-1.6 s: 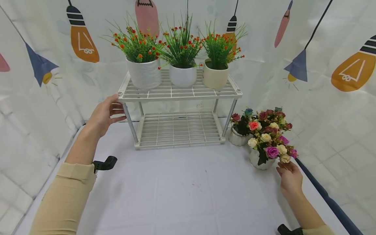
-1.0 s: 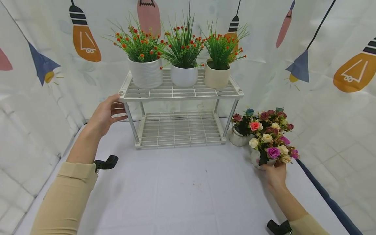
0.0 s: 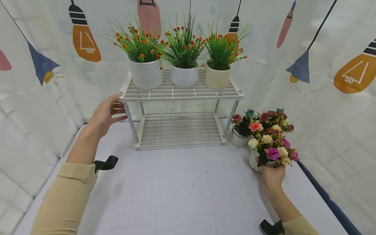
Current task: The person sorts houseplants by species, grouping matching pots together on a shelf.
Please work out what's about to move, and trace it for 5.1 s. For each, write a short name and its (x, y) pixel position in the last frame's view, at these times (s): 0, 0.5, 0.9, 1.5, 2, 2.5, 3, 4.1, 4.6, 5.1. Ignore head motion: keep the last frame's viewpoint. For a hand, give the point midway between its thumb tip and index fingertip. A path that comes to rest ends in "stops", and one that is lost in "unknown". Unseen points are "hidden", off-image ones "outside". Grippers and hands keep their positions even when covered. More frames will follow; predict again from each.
white pot of purple and cream roses: (268, 153) (260, 149) (241, 142) (211, 130) (190, 125) (173, 121) (159, 119) (153, 120) stops
right hand: (265, 157) (254, 151) (234, 148) (204, 136) (184, 129) (168, 125) (153, 124) (152, 130) (161, 133) (181, 144)

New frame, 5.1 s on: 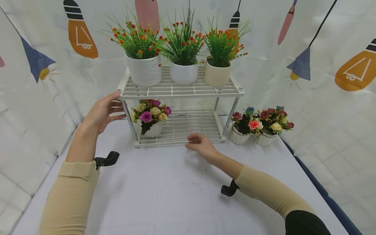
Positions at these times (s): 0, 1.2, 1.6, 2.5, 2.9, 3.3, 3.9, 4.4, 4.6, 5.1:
white pot of coral, teal and mauve roses: (243, 126) (243, 126) (244, 126) (244, 126) (245, 128) (245, 130) (224, 129) (202, 122) (194, 120) (186, 117)
right hand: (180, 143) (242, 135) (240, 131) (240, 128) (241, 131) (241, 133) (218, 134) (195, 124) (187, 121) (177, 117)

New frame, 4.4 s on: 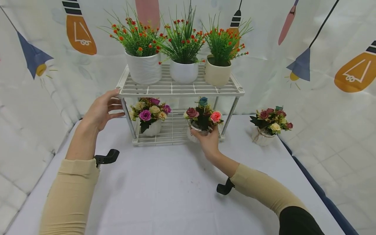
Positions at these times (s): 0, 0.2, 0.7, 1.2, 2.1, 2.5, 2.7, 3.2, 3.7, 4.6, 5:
white pot of coral, teal and mauve roses: (201, 121) (193, 119) (185, 116) (182, 115) stops
right hand: (195, 124) (187, 120) (177, 116) (174, 118) (204, 131) (223, 136) (234, 136) (264, 138) (265, 132) stops

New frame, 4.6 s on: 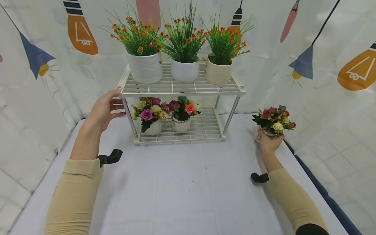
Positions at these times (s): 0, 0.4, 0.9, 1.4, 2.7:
twine-tied pot of dark red and cream roses: (271, 125) (270, 125) (267, 125) (259, 125) (213, 120)
right hand: (266, 129) (265, 130) (261, 130) (253, 130) (207, 125)

